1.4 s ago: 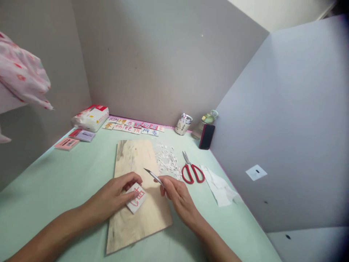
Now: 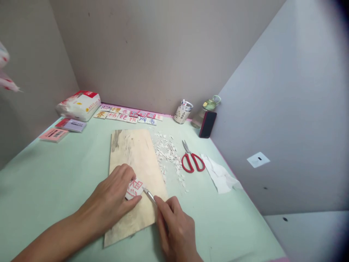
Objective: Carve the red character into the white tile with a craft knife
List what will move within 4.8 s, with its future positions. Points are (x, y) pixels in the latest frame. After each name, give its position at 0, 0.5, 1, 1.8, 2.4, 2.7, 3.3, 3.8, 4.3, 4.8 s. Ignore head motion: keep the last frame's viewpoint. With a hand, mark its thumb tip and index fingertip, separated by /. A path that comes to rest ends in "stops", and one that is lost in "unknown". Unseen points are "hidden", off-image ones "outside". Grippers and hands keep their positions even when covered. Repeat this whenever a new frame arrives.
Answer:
silver craft knife: (154, 201) (157, 200) (155, 201) (156, 202) (164, 192) (160, 203) (155, 204) (155, 202) (157, 200) (154, 205)
left hand: (136, 191)/(133, 186) (135, 192)/(132, 186) (136, 192)/(133, 187) (134, 193)/(134, 185) (134, 193)/(135, 186) (134, 193)/(133, 186) (134, 192)/(134, 186) (135, 192)/(134, 186) (131, 191)/(137, 182) (132, 191)/(138, 180)
right hand: (163, 212)/(153, 197) (167, 209)/(158, 198) (164, 213)/(154, 199) (164, 210)/(154, 202) (170, 200)/(161, 192) (166, 208)/(156, 201) (163, 213)/(154, 201) (162, 210)/(154, 200) (166, 205)/(156, 202) (160, 211)/(155, 217)

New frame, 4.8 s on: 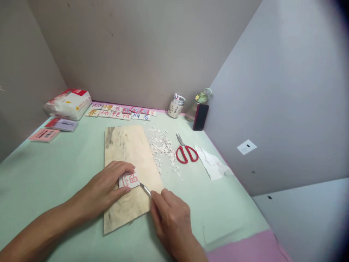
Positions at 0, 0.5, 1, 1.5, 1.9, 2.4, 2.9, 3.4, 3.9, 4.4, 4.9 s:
silver craft knife: (150, 194) (148, 194) (149, 194) (147, 193) (148, 192) (147, 191) (147, 190) (149, 173) (139, 178) (163, 168) (160, 175)
right hand: (155, 199)/(151, 205) (152, 199)/(147, 207) (154, 197)/(147, 202) (153, 196)/(147, 203) (153, 196)/(147, 202) (152, 194)/(145, 200) (154, 192)/(146, 196) (146, 179)/(144, 182) (140, 184)/(140, 189) (163, 173)/(157, 174) (152, 182)/(154, 188)

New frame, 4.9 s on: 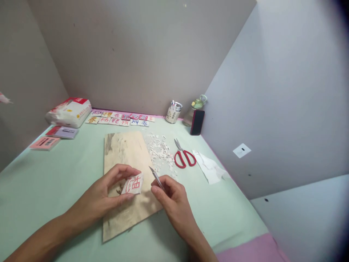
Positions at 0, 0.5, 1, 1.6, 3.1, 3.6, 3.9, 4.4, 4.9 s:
silver craft knife: (158, 180) (145, 186) (154, 189) (149, 200) (149, 190) (145, 187) (142, 185) (142, 194) (141, 194)
left hand: (134, 191)/(134, 174) (135, 196)/(138, 176) (129, 188)/(132, 176) stops
right hand: (151, 187)/(153, 193) (141, 194)/(147, 205) (159, 194)/(151, 187) (154, 202)/(146, 201) (155, 189)/(149, 191) (148, 194)/(137, 189) (153, 191)/(142, 184) (151, 204)/(143, 198) (150, 204)/(142, 197)

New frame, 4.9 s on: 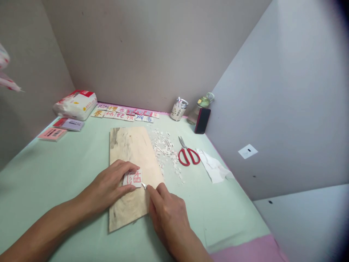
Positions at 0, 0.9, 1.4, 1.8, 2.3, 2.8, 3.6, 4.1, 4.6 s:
silver craft knife: (146, 188) (145, 189) (144, 187) (144, 186) (144, 185) (156, 180) (148, 173) stops
right hand: (154, 198)/(147, 191) (153, 197)/(146, 193) (153, 195)/(145, 193) (153, 196)/(146, 192) (152, 195)/(146, 190) (158, 183)/(153, 180) (144, 181)/(146, 181) stops

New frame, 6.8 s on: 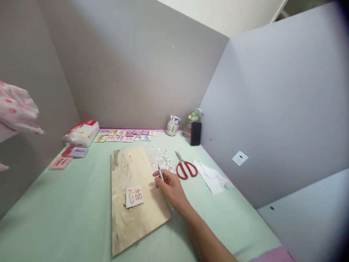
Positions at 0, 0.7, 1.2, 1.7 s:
silver craft knife: (162, 180) (162, 179) (161, 174) (144, 175)
right hand: (156, 179)/(154, 177) (156, 179)/(153, 178) (158, 178)/(154, 176) (147, 177)/(143, 170)

